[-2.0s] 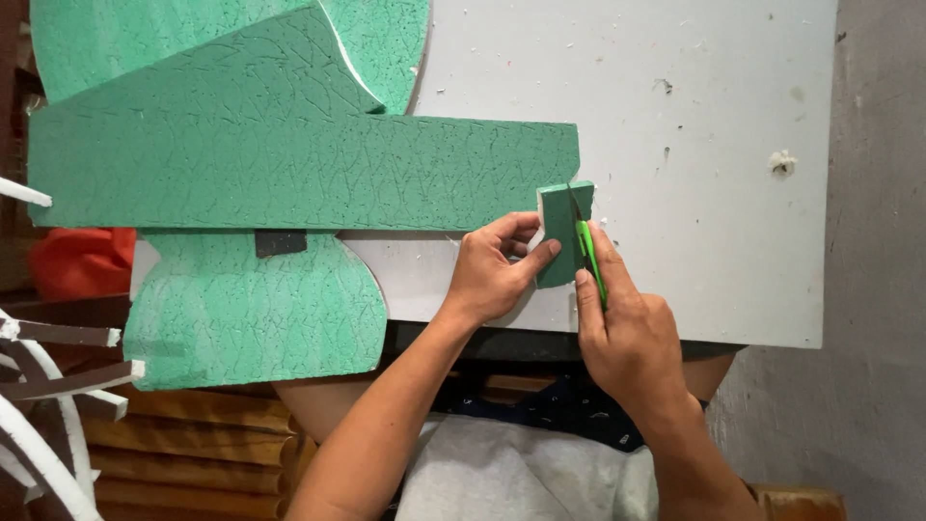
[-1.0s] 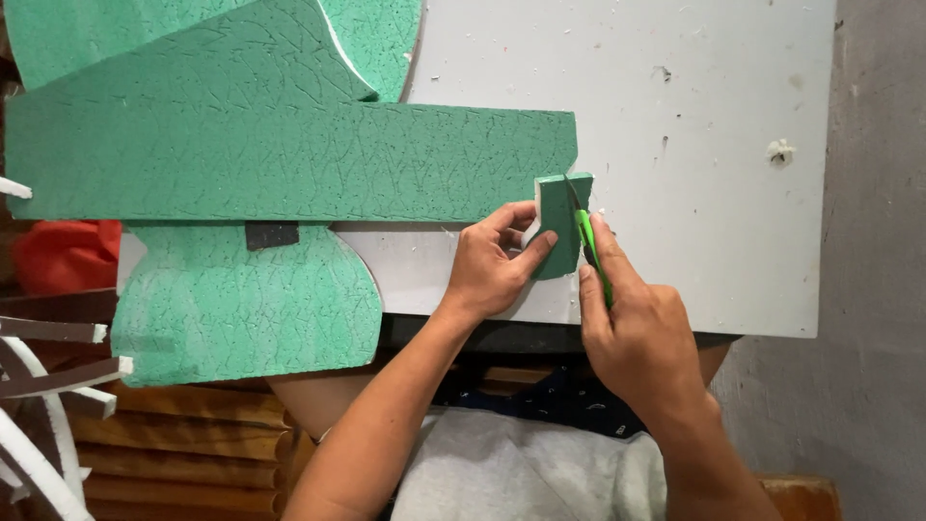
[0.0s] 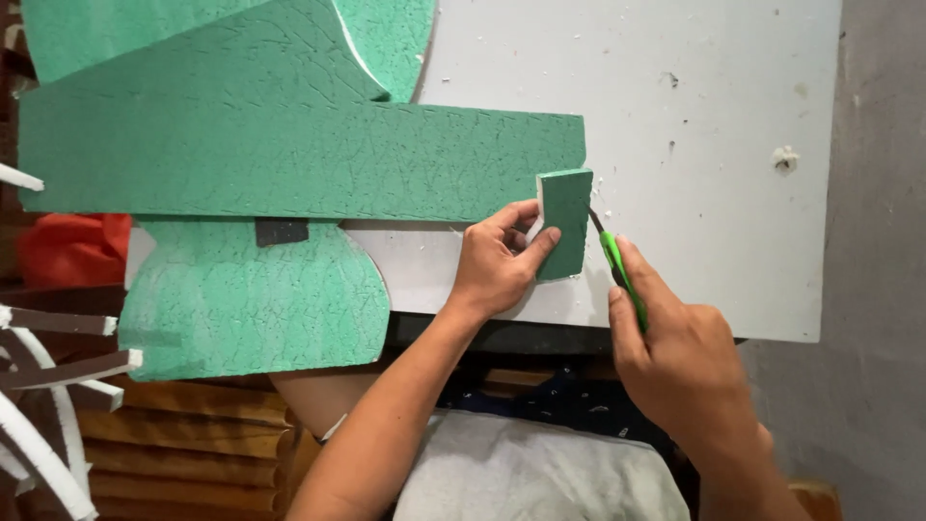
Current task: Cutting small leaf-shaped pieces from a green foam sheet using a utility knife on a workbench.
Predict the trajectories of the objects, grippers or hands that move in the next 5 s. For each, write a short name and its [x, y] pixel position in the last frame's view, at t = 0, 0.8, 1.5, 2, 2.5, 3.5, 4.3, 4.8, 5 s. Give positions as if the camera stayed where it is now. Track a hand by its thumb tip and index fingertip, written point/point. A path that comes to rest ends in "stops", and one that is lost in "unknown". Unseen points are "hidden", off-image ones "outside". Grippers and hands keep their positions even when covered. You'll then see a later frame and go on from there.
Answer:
green utility knife: [615, 258] [590, 231] [589, 225] [591, 228] [591, 234] [588, 242] stops
left hand: [555, 234]/[549, 211] [557, 238]/[550, 212] [562, 236]/[558, 215] [562, 236]/[558, 220] [562, 238]/[557, 221] [560, 237]/[554, 221] [565, 245]/[554, 244] [563, 247]/[551, 234] [564, 249]/[550, 231]
right hand: [618, 301]/[618, 238] [590, 273]/[593, 214] [600, 266]/[593, 215] [598, 272]/[597, 218] [601, 280]/[596, 221] [601, 287]/[590, 232] [602, 283]/[592, 228] [606, 293]/[603, 237] [605, 287]/[601, 233]

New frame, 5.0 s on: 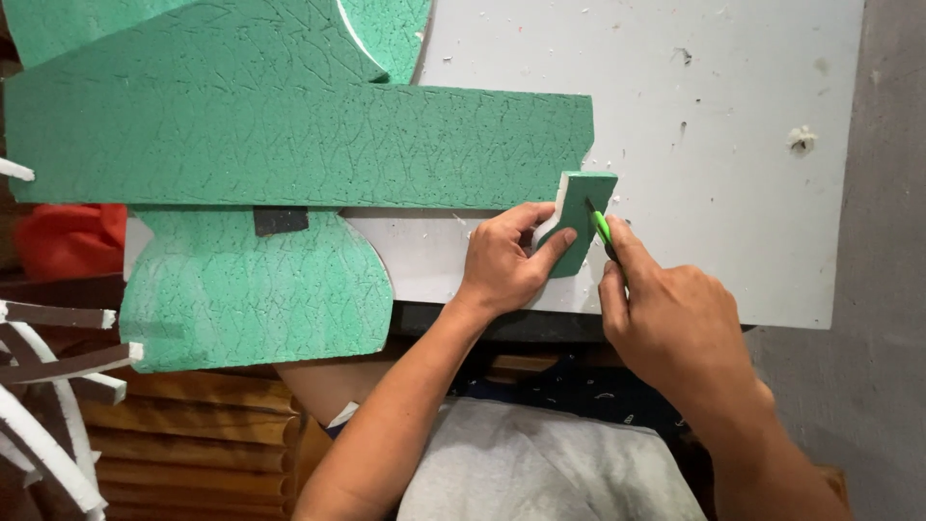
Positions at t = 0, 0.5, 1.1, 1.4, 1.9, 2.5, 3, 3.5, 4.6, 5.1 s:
green utility knife: [603, 230] [598, 235] [597, 234] [598, 238] [605, 249] [606, 241] [606, 251] [607, 257] [601, 267] [600, 276]
left hand: [572, 235]/[557, 217] [570, 231]/[559, 220] [573, 235]/[561, 220] [574, 247]/[562, 238] [573, 246]/[568, 235] [572, 244]/[557, 243] [570, 235]/[565, 231] [573, 238]/[565, 233] [571, 242]/[557, 228] [567, 241]/[552, 228]
right hand: [616, 275]/[611, 219] [615, 283]/[603, 228] [608, 273]/[599, 224] [611, 274]/[592, 229] [618, 291]/[603, 242] [625, 277]/[608, 235] [620, 297]/[615, 245] [625, 305]/[618, 253] [615, 311]/[611, 264] [612, 322]/[609, 272]

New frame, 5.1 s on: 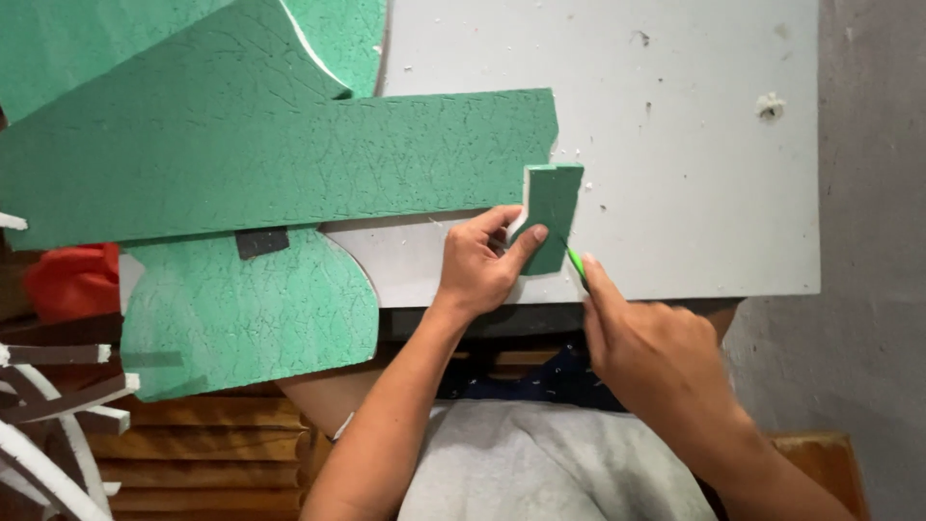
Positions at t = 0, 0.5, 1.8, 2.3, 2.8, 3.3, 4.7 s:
green utility knife: [576, 263] [584, 274] [634, 222] [670, 217] [601, 269] [586, 265] [573, 249]
small green foam workpiece: [547, 219] [539, 217] [559, 229] [564, 240] [560, 236] [557, 234] [549, 237]
left hand: [540, 233]/[526, 221] [540, 230]/[527, 221] [547, 239]/[545, 199] [541, 214]/[535, 197] [541, 213]/[538, 197] [541, 213]/[537, 199] [549, 226]/[537, 198]
right hand: [592, 307]/[584, 258] [601, 316]/[589, 267] [582, 260]/[610, 257] [660, 251]/[642, 255] [600, 314]/[606, 253] [591, 307]/[592, 249] [593, 297]/[581, 239]

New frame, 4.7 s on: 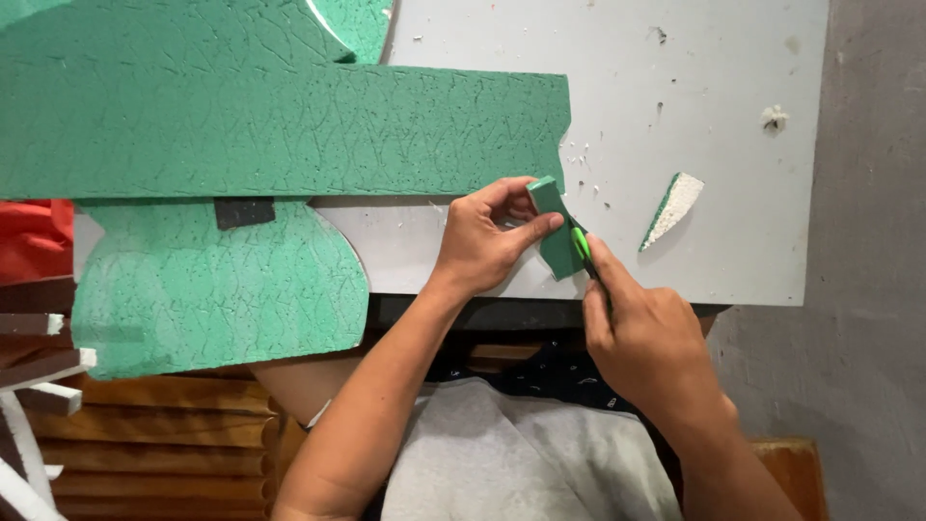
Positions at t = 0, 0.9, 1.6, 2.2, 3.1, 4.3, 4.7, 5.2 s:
green utility knife: [582, 246] [592, 245] [591, 252] [585, 253] [586, 196] [579, 197] [575, 200] [572, 206]
small green foam workpiece: [558, 232] [570, 214] [568, 216] [569, 217] [569, 147] stops
long dark green foam sheet: [258, 110] [258, 110] [258, 110] [258, 110] [238, 97] stops
left hand: [561, 220]/[550, 190] [563, 229]/[553, 216] [557, 228]/[549, 219] [559, 227]/[548, 221] [558, 157]/[549, 146] [553, 167]/[545, 149] stops
right hand: [598, 297]/[589, 237] [604, 287]/[595, 231] [603, 299]/[594, 241] [595, 299]/[590, 244] [596, 232]/[584, 185] [590, 235]/[576, 191] [591, 237]/[575, 194] [584, 247]/[574, 197]

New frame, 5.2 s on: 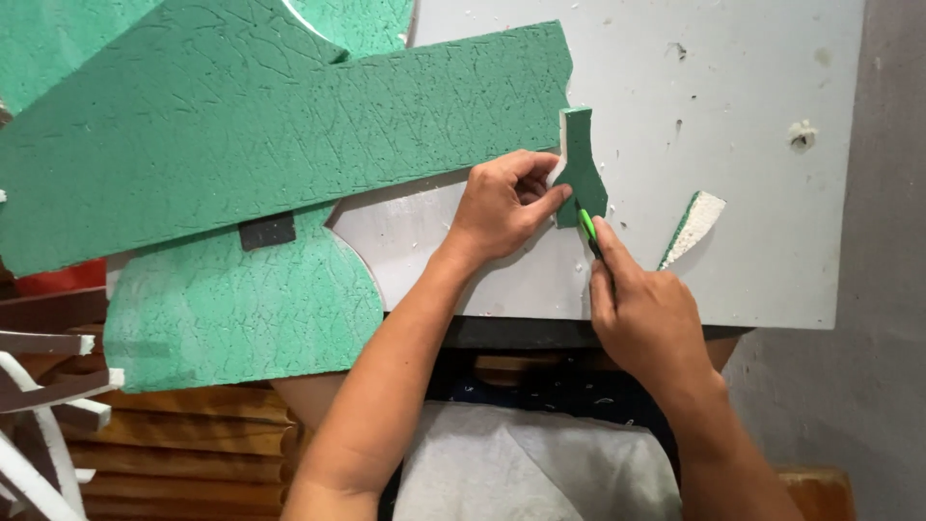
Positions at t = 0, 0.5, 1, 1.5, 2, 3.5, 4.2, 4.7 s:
green utility knife: [589, 229] [586, 246] [646, 313] [659, 266] [614, 279] [560, 261] [588, 316] [575, 209]
small green foam workpiece: [580, 171] [581, 171] [576, 169] [558, 236] [558, 239] [556, 241] [542, 262] [547, 271]
short leaf-shaped foam piece: hidden hidden [620, 259] [684, 255] stops
left hand: [566, 189]/[559, 168] [566, 189]/[557, 167] [564, 192]/[564, 167] [541, 257]/[543, 231] [544, 256]/[539, 236] [544, 253]/[532, 247] [546, 255]/[535, 241] [509, 273]/[516, 253]
right hand: [600, 271]/[591, 219] [594, 290]/[591, 235] [660, 357]/[648, 316] [654, 294]/[652, 264] [598, 312]/[606, 260] [564, 304]/[568, 247] [591, 367]/[596, 306] [571, 238]/[585, 210]

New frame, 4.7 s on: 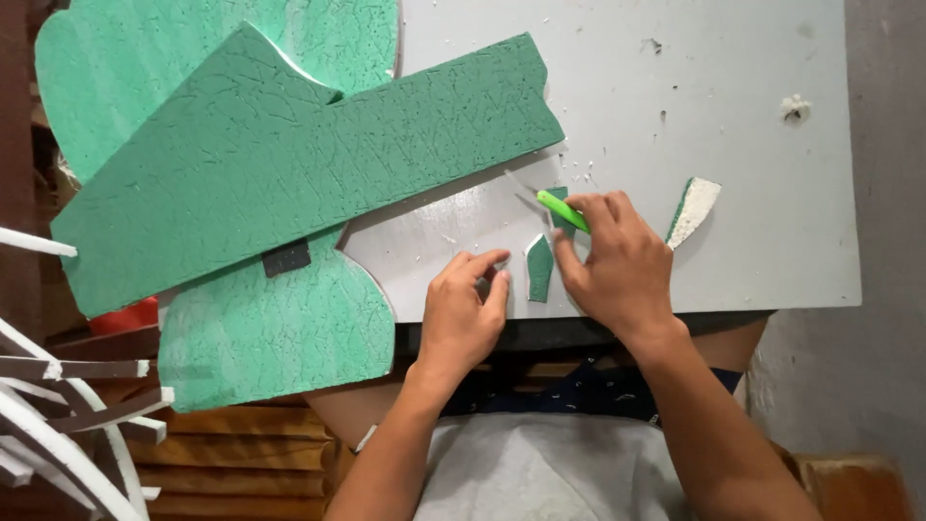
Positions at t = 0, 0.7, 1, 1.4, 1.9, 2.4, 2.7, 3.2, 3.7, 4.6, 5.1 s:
green utility knife: [558, 207] [585, 230] [618, 223] [652, 227] [577, 262] [562, 257] [560, 258] [566, 259] [565, 257] [559, 245] [565, 257]
small green foam workpiece: [540, 269] [560, 260] [558, 252] [545, 241] stops
curved green foam piece: [560, 204] [578, 214] [611, 204] [630, 192] stops
left hand: [503, 274]/[509, 254] [550, 271]/[541, 248] [569, 269]/[549, 236] [541, 250]/[532, 219] [533, 232]/[528, 212] [533, 234]/[528, 214] [532, 232]/[527, 214] [534, 235]/[529, 217] stops
right hand: [559, 235]/[568, 207] [579, 241]/[600, 229] [615, 229]/[634, 227] [643, 251]/[630, 230] [575, 292]/[574, 248] [560, 285]/[557, 240] [558, 283]/[555, 238] [565, 288]/[559, 242] [570, 288]/[560, 245] [565, 269]/[554, 237] [576, 286]/[563, 252]

